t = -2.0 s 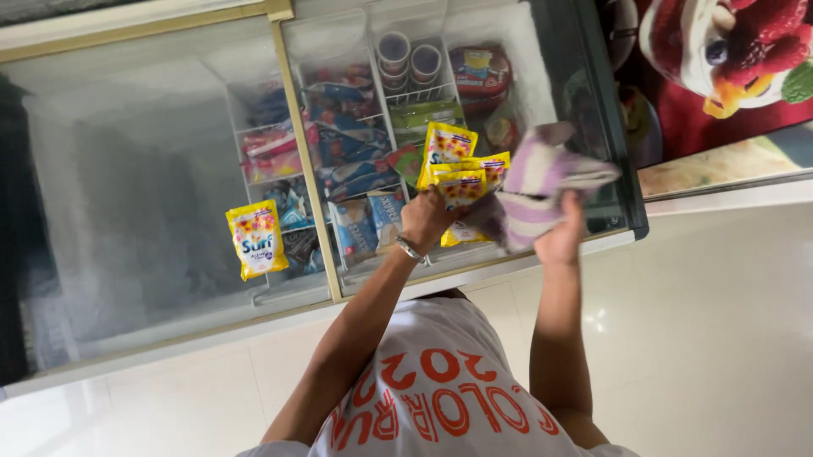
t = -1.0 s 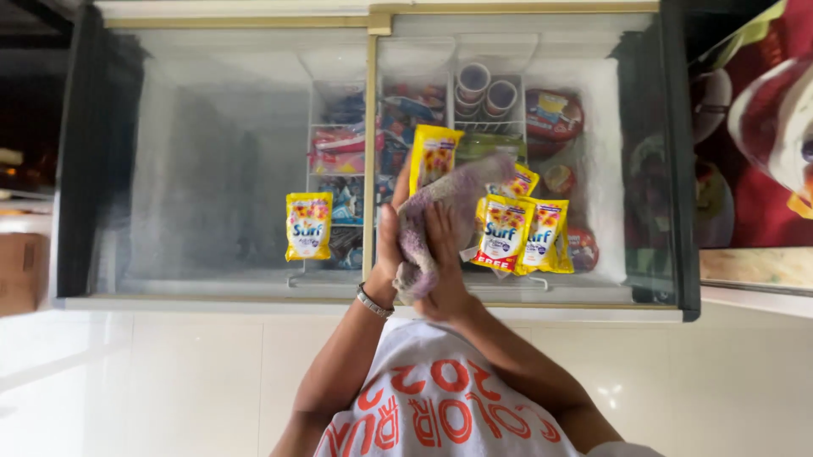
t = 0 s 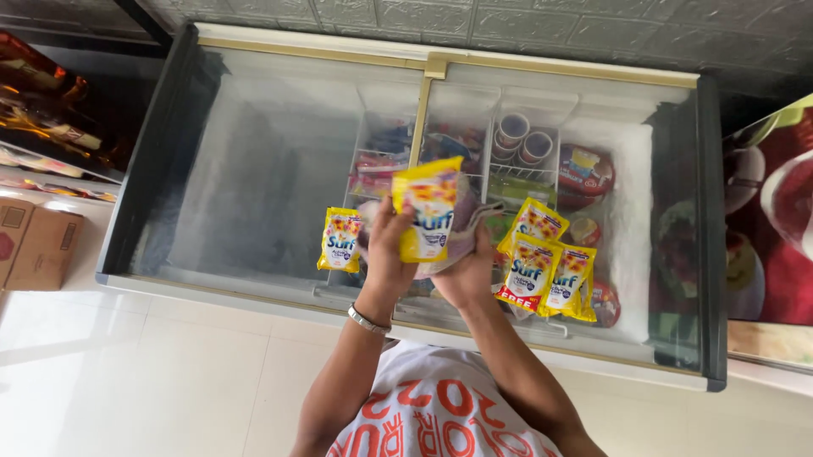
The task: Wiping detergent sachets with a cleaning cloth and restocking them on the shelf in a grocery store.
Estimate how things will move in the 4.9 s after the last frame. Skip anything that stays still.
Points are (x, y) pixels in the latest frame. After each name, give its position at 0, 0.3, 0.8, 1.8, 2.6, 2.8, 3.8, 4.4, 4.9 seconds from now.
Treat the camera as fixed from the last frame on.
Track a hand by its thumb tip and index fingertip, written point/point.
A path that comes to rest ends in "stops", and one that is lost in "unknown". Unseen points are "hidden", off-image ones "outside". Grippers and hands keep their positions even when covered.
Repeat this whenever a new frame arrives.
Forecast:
purple and white striped cloth: (457, 228) (455, 210) (407, 223) (368, 217) (436, 201) (443, 213) (555, 258) (470, 257) (453, 231)
yellow Surf sachet: (428, 209) (421, 208) (381, 204) (347, 254) (321, 217) (345, 231) stops
yellow Surf sachet with red FREE label: (528, 273) (528, 273) (528, 273) (528, 273) (528, 273) (528, 273) (513, 248) (460, 204) (428, 201)
left hand: (395, 209)/(410, 191) (406, 211)/(407, 176) (327, 239)/(370, 180) (302, 240)/(355, 212) (328, 241)/(315, 193) (371, 251)/(365, 215) (510, 251)/(506, 253) (439, 229)/(453, 180) (414, 234)/(453, 223)
right hand: (483, 218)/(448, 198) (477, 225)/(434, 206) (394, 264)/(385, 233) (364, 260)/(356, 239) (480, 185)/(452, 171) (488, 196)/(459, 183) (534, 276)/(532, 266) (463, 304)/(461, 283) (438, 273)/(450, 227)

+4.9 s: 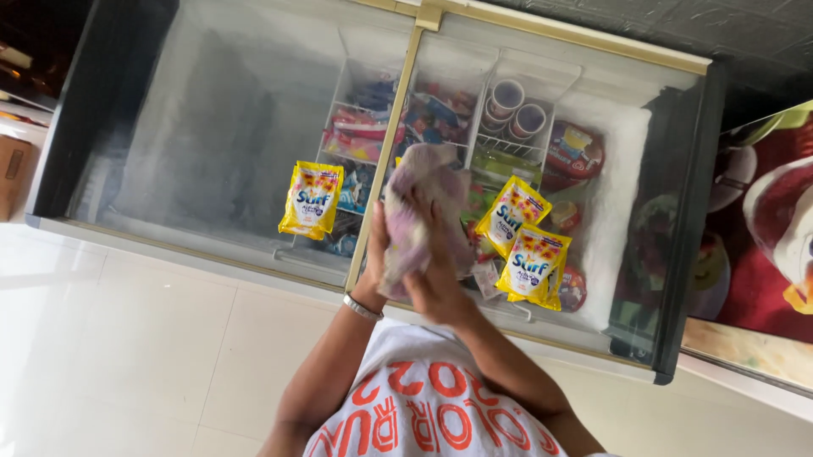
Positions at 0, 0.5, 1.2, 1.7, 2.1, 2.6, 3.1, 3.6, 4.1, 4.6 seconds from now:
purple and white striped cloth: (423, 209) (415, 173) (488, 213) (441, 180) (394, 206) (352, 208) (448, 209) (590, 232) (560, 212) (466, 206)
yellow Surf sachet with red FREE label: (400, 171) (467, 189) (461, 182) (417, 203) (362, 213) (323, 224) (309, 193) (317, 199) stops
yellow Surf sachet: (513, 215) (513, 215) (513, 215) (513, 215) (513, 215) (513, 215) (513, 215) (513, 215) (506, 198) (479, 180)
left hand: (382, 206)/(427, 197) (448, 181)/(463, 162) (451, 230)/(464, 174) (416, 210)/(432, 183) (354, 187)/(364, 150) (314, 200)/(340, 182) (354, 195)/(330, 165) (490, 202)/(488, 185) (499, 206)/(493, 192) (450, 182)/(455, 125)
right hand: (402, 254)/(420, 205) (472, 189)/(454, 174) (476, 196)/(459, 180) (444, 212)/(450, 182) (394, 263)/(383, 217) (368, 242)/(358, 207) (503, 201)/(486, 183) (644, 253)/(636, 219) (547, 239)/(540, 227) (451, 244)/(450, 217)

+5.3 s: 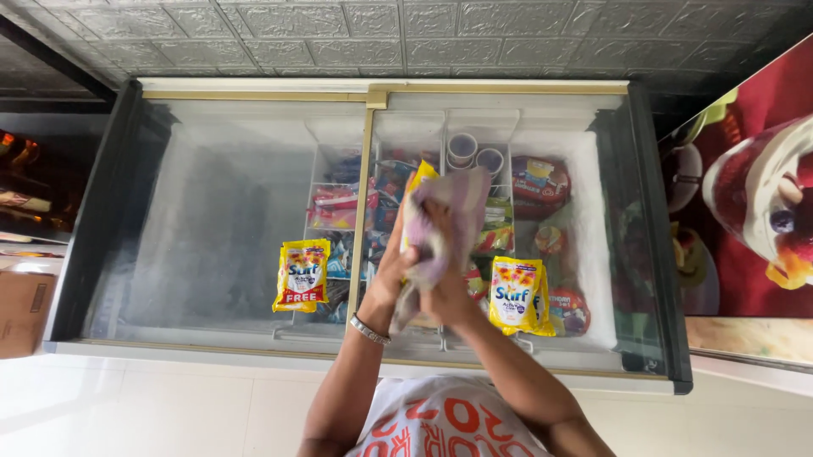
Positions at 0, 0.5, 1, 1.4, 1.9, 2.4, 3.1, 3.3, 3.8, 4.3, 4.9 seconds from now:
purple and white striped cloth: (447, 228) (406, 234) (467, 275) (431, 253) (388, 230) (399, 202) (413, 236) (463, 236) (595, 271) (602, 242) (421, 216)
yellow Surf sachet: (418, 190) (449, 194) (437, 205) (409, 206) (359, 235) (378, 258) (313, 254) (321, 266) stops
yellow Surf sachet: (516, 294) (516, 294) (516, 294) (516, 294) (516, 294) (516, 294) (516, 294) (516, 294) (517, 278) (420, 247) (427, 240)
left hand: (405, 250)/(409, 179) (443, 207)/(432, 155) (406, 238)/(420, 178) (397, 210)/(410, 162) (362, 236)/(375, 207) (370, 278)/(385, 248) (365, 265)/(345, 243) (445, 277)/(439, 257) (518, 325)/(523, 276) (414, 259)/(406, 222) (433, 266)/(441, 270)
right hand: (416, 261)/(423, 216) (477, 201)/(451, 181) (486, 203)/(436, 187) (406, 312)/(407, 290) (380, 299)/(367, 245) (424, 211)/(410, 200) (453, 217)/(430, 214) (515, 225)/(488, 212) (656, 275)/(640, 245) (660, 261)/(630, 227) (448, 227)/(454, 201)

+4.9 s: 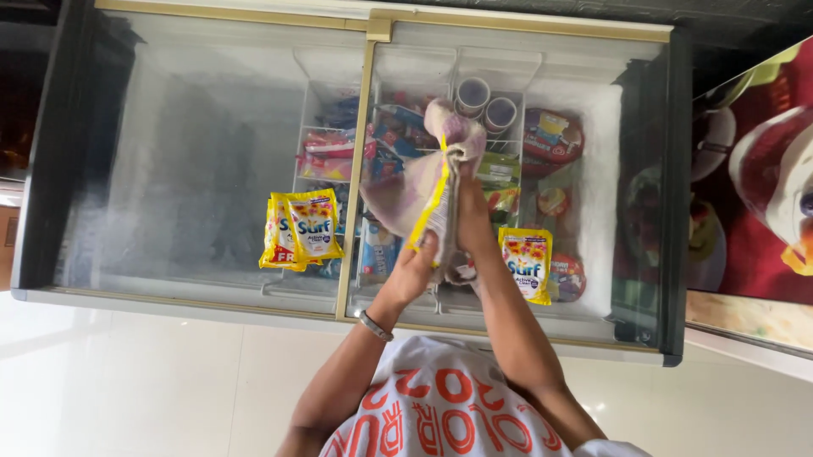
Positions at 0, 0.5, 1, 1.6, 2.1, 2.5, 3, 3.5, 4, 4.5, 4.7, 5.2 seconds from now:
purple and white striped cloth: (426, 178) (486, 137) (431, 208) (431, 179) (430, 187) (443, 225) (424, 237) (348, 262) (382, 249) (542, 307) (605, 339) (534, 262)
yellow Surf sachet: (434, 209) (438, 207) (419, 194) (421, 194) (416, 158) (427, 195) (407, 189) (319, 201) (305, 206) (316, 209) stops
yellow Surf sachet: (526, 264) (526, 264) (526, 264) (526, 264) (526, 264) (526, 264) (526, 264) (526, 264) (526, 264) (526, 264) (526, 264) (508, 256)
left hand: (436, 233)/(442, 236) (440, 228)/(439, 182) (423, 185)/(379, 128) (396, 224)/(396, 138) (410, 197)/(391, 138) (414, 222)/(402, 144) (389, 223)/(382, 209) (284, 189)/(273, 171) (327, 225)/(324, 195) (465, 257)/(482, 210) (524, 255)/(534, 213) (499, 246)/(506, 248)
right hand: (455, 192)/(463, 163) (492, 159)/(486, 124) (455, 193)/(428, 186) (436, 177)/(441, 131) (407, 233)/(407, 190) (464, 181)/(436, 173) (426, 197)/(435, 184) (329, 231)/(337, 210) (422, 234)/(408, 220) (612, 359)/(626, 328) (639, 359)/(634, 322) (527, 256)/(514, 244)

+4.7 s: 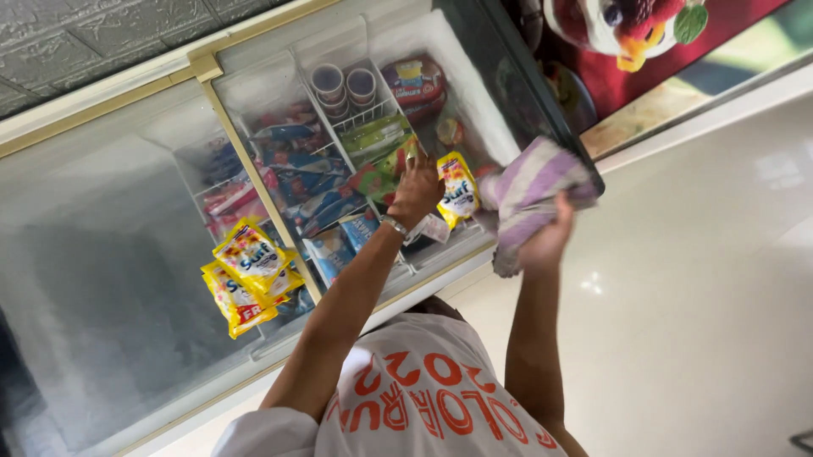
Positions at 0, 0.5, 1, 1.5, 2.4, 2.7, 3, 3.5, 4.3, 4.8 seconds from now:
purple and white striped cloth: (536, 197) (457, 181) (291, 213) (287, 230) (329, 208) (299, 215) (322, 183) (361, 180) (382, 214) (382, 214)
yellow Surf sachet: (456, 188) (425, 183) (356, 229) (273, 285) (285, 242) (301, 234) (314, 227) (365, 231) (239, 258) (231, 263)
left hand: (445, 179)/(430, 141) (419, 181)/(425, 180) (284, 222)/(285, 192) (250, 249)/(283, 217) (278, 211)/(276, 184) (247, 241)/(282, 209) (325, 257)/(316, 230) (371, 235)/(354, 191) (245, 281)/(190, 261) (241, 289)/(213, 294)
right hand: (564, 192)/(546, 169) (446, 177)/(432, 177) (300, 274)/(263, 237) (284, 306)/(272, 266) (331, 229)/(313, 215) (279, 292)/(253, 252) (328, 198)/(308, 191) (370, 177)/(359, 170) (254, 229)/(253, 225) (239, 255)/(252, 238)

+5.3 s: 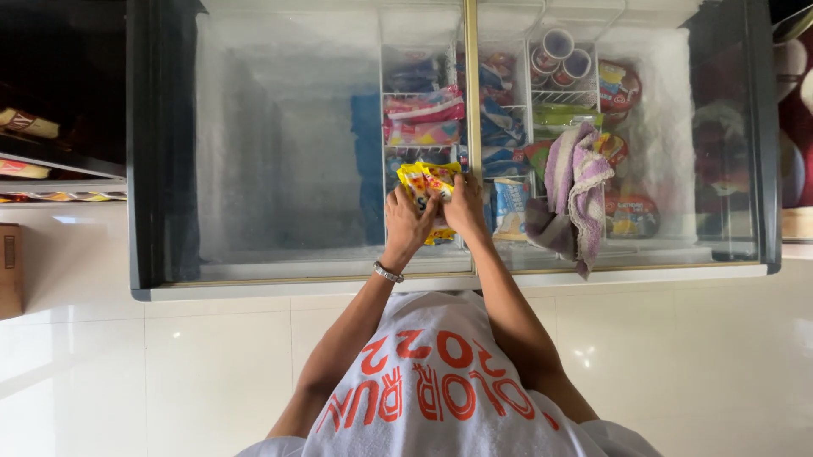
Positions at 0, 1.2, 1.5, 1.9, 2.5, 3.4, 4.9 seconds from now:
stack of yellow Surf sachets: (429, 190) (428, 176) (419, 171) (400, 165) (385, 178) (396, 165) (369, 163)
left hand: (437, 197)/(408, 190) (437, 206)/(417, 157) (421, 187)/(403, 158) (417, 190)/(381, 145) (395, 200)/(381, 158) (388, 197)/(373, 164) (351, 166)/(334, 144)
right hand: (440, 192)/(456, 173) (440, 183)/(440, 153) (422, 196)/(429, 157) (423, 184)/(421, 147) (401, 191)/(383, 140) (417, 153)/(414, 123) (385, 159)/(382, 148)

